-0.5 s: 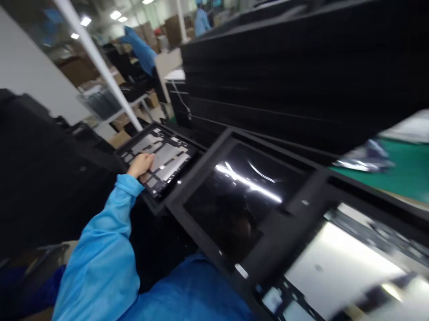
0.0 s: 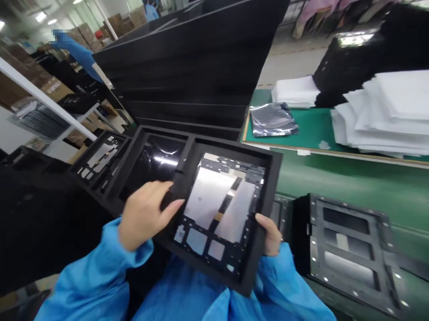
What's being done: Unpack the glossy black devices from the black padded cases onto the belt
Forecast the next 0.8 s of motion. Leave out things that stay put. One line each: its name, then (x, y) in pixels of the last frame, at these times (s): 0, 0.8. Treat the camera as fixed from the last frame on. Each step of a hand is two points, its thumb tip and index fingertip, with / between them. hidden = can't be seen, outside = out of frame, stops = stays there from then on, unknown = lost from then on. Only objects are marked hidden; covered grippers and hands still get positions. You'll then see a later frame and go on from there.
glossy black display panel: (153, 165) (207, 209)
silver-backed display panel: (218, 210) (129, 168)
left hand: (170, 193)/(166, 185) (110, 149)/(113, 154)
right hand: (246, 213)/(241, 213) (234, 203)/(226, 199)

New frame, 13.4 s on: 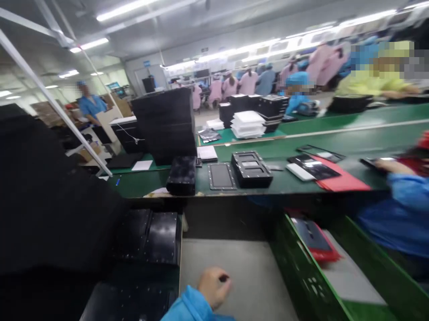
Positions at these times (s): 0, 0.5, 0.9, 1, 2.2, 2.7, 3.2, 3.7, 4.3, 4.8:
black foam tray: (161, 93) (161, 93) (161, 93) (167, 99) (163, 143) (147, 173) (146, 178) (150, 176) (147, 183) (151, 172)
silver-backed display panel: hidden (182, 88) (182, 88) (183, 88) (187, 123) (152, 169) (157, 176) (157, 175) (156, 185) (163, 170)
black studded cover plate: (182, 170) (182, 170) (182, 170) (182, 170) (182, 170) (182, 170) (182, 170) (184, 168) (185, 165) (190, 159)
left hand: (228, 280)/(230, 278) (183, 125)/(179, 121) unknown

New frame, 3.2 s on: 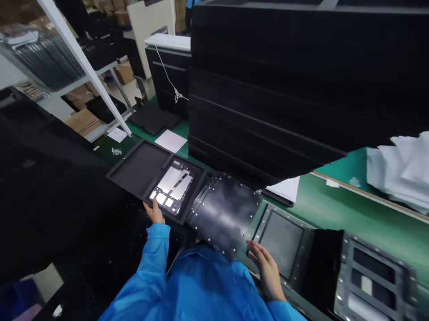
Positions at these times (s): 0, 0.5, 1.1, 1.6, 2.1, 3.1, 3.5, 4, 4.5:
black foam tray: (158, 178) (165, 176) (160, 176) (175, 180) stops
silver-backed display panel: (173, 186) (174, 184) (171, 184) (185, 187) stops
black studded cover plate: (225, 214) (225, 212) (225, 210) (234, 211) (244, 211) stops
black fixture with window cutouts: (374, 285) (374, 285) (374, 285) (374, 285) (374, 285) (374, 285) (374, 285) (374, 285) (364, 289)
glossy black tablet screen: outside outside outside outside outside outside outside (372, 284) (359, 281)

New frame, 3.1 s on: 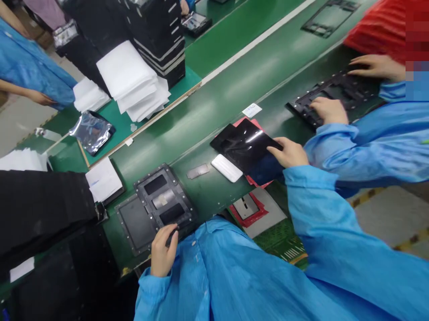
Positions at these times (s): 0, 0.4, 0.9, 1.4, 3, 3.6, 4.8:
glossy black tablet screen: (253, 152) (172, 201) (165, 198) (169, 199) hidden (162, 204) hidden
left hand: (175, 233)/(177, 227) (140, 254)/(146, 247) (125, 269)/(130, 260) (166, 230)/(158, 219) unknown
right hand: (266, 148)/(269, 143) (181, 200)/(182, 192) (173, 199)/(176, 187) (189, 214)/(192, 200) unknown

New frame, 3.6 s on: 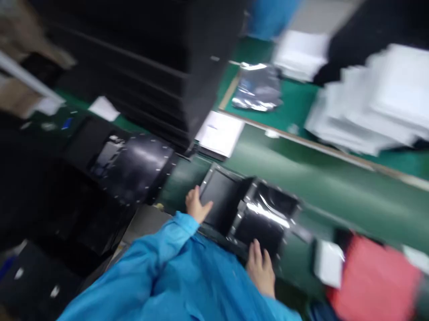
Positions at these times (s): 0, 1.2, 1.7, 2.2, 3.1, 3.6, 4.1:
black studded cover plate: (137, 169) (137, 169) (148, 165) (166, 189) (277, 217) (275, 217) (251, 213)
black studded plate with white label: hidden (270, 226) (277, 234) (277, 225) hidden hidden hidden
small flat metal pry tool: (303, 234) (303, 234) (303, 234) (303, 234) (306, 229) (313, 241) (321, 256)
left hand: (213, 205)/(203, 188) (237, 246)/(231, 227) (164, 172)/(156, 159) (154, 190)/(147, 180) (298, 256)/(292, 227) (299, 263)/(292, 227) (267, 236)/(257, 199)
right hand: (252, 262)/(245, 240) (322, 202)/(307, 196) (295, 213)/(288, 203) (187, 192)/(193, 182) (305, 233)/(313, 223) (311, 245)/(306, 234) (301, 238)/(297, 222)

